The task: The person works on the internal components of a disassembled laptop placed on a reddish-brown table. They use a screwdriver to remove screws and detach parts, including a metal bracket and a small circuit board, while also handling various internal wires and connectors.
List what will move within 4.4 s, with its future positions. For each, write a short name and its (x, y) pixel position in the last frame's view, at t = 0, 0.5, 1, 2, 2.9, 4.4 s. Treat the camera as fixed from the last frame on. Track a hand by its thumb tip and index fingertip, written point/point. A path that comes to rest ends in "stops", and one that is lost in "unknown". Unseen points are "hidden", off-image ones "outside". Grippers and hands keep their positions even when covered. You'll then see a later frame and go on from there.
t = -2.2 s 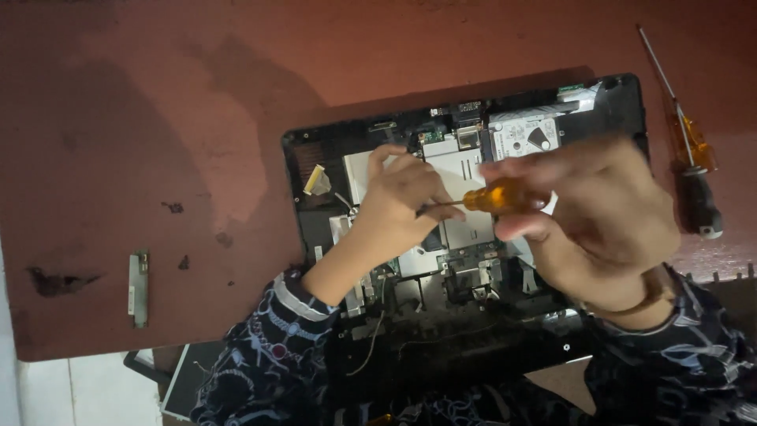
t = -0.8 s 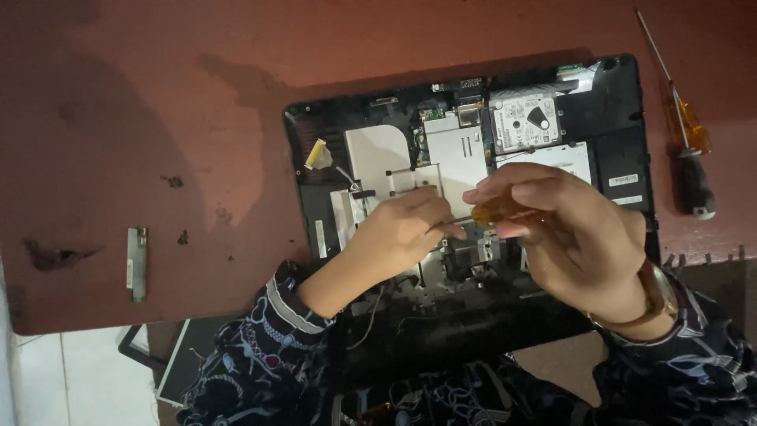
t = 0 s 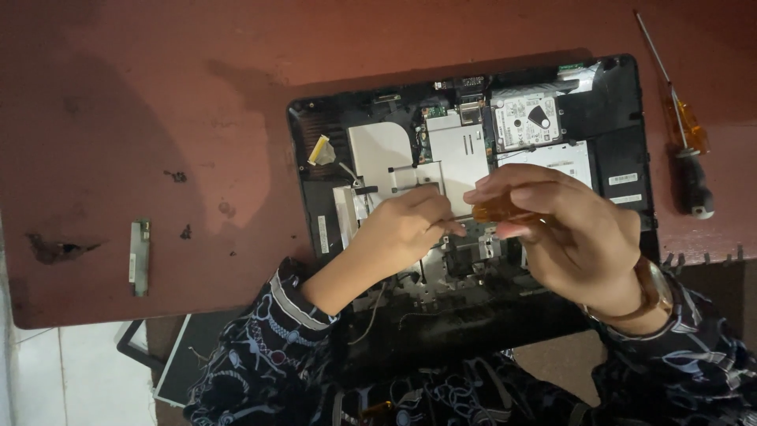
amber-handled screwdriver: (492, 211) (478, 238) (483, 235) (484, 241) (493, 242) (503, 273)
left hand: (462, 224)/(435, 229) (455, 234)/(461, 230) (460, 233)/(450, 234) (455, 233)/(448, 239) (479, 271)/(506, 218) (499, 257)/(478, 247)
right hand: (519, 209)/(514, 193) (553, 265)/(512, 261) (569, 249)/(512, 224) (537, 290)/(508, 278) (535, 244)/(520, 240) (521, 320)/(499, 265)

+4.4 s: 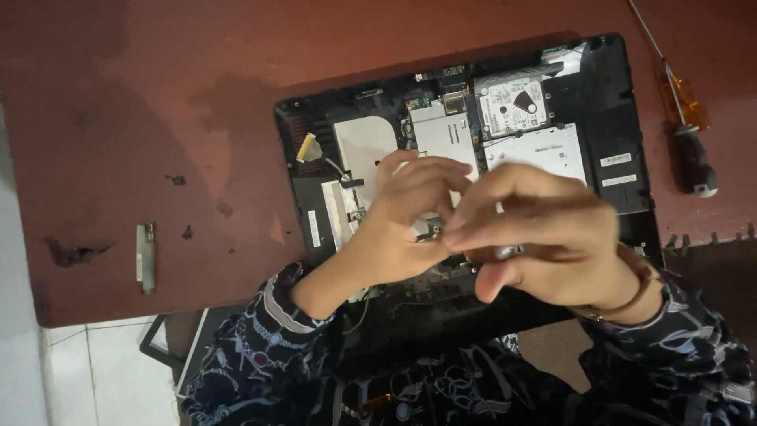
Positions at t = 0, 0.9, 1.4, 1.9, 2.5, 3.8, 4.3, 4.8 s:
amber-handled screwdriver: (475, 250) (479, 248) (454, 219) (469, 253) (486, 207) (551, 199) (500, 212) (491, 218)
left hand: (477, 236)/(456, 228) (446, 225)/(463, 212) (449, 230)/(425, 217) (438, 226)/(447, 231) (466, 230)/(457, 192) (435, 193)/(448, 181) (476, 210)/(480, 215) (485, 226)/(496, 226)
right hand: (486, 290)/(462, 238) (507, 237)/(467, 267) (496, 256)/(434, 223) (465, 237)/(438, 257) (493, 218)/(516, 160) (548, 200)/(590, 172) (525, 266)/(495, 189) (549, 244)/(512, 245)

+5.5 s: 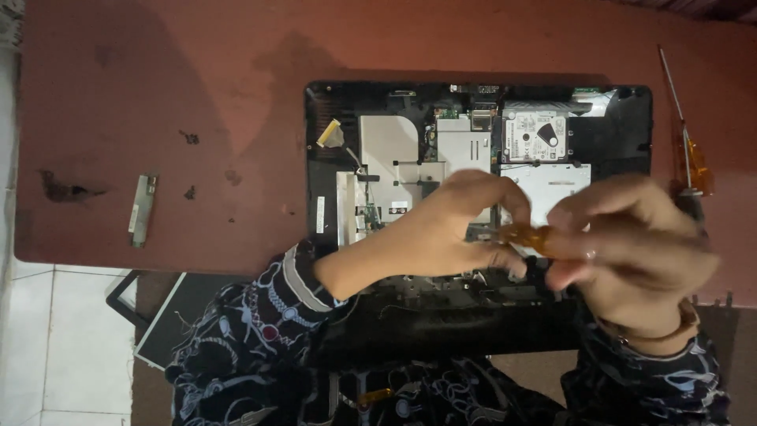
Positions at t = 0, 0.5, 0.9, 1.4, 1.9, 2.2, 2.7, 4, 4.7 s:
amber-handled screwdriver: (529, 238) (540, 243) (539, 246) (535, 247) (546, 248) (534, 245) (532, 245) (545, 233) (556, 219)
left hand: (521, 268)/(527, 232) (522, 263)/(530, 226) (523, 258)/(517, 241) (526, 268)/(528, 243) (517, 262)/(538, 232) (522, 266)/(516, 237) (519, 267)/(518, 225) (436, 221)/(436, 161) (432, 221)/(425, 180)
right hand: (557, 267)/(558, 238) (572, 292)/(556, 224) (601, 310)/(570, 258) (574, 279)/(559, 236) (589, 275)/(572, 217) (578, 265)/(544, 245) (574, 295)/(540, 228) (552, 264)/(591, 218) (583, 243)/(616, 191)

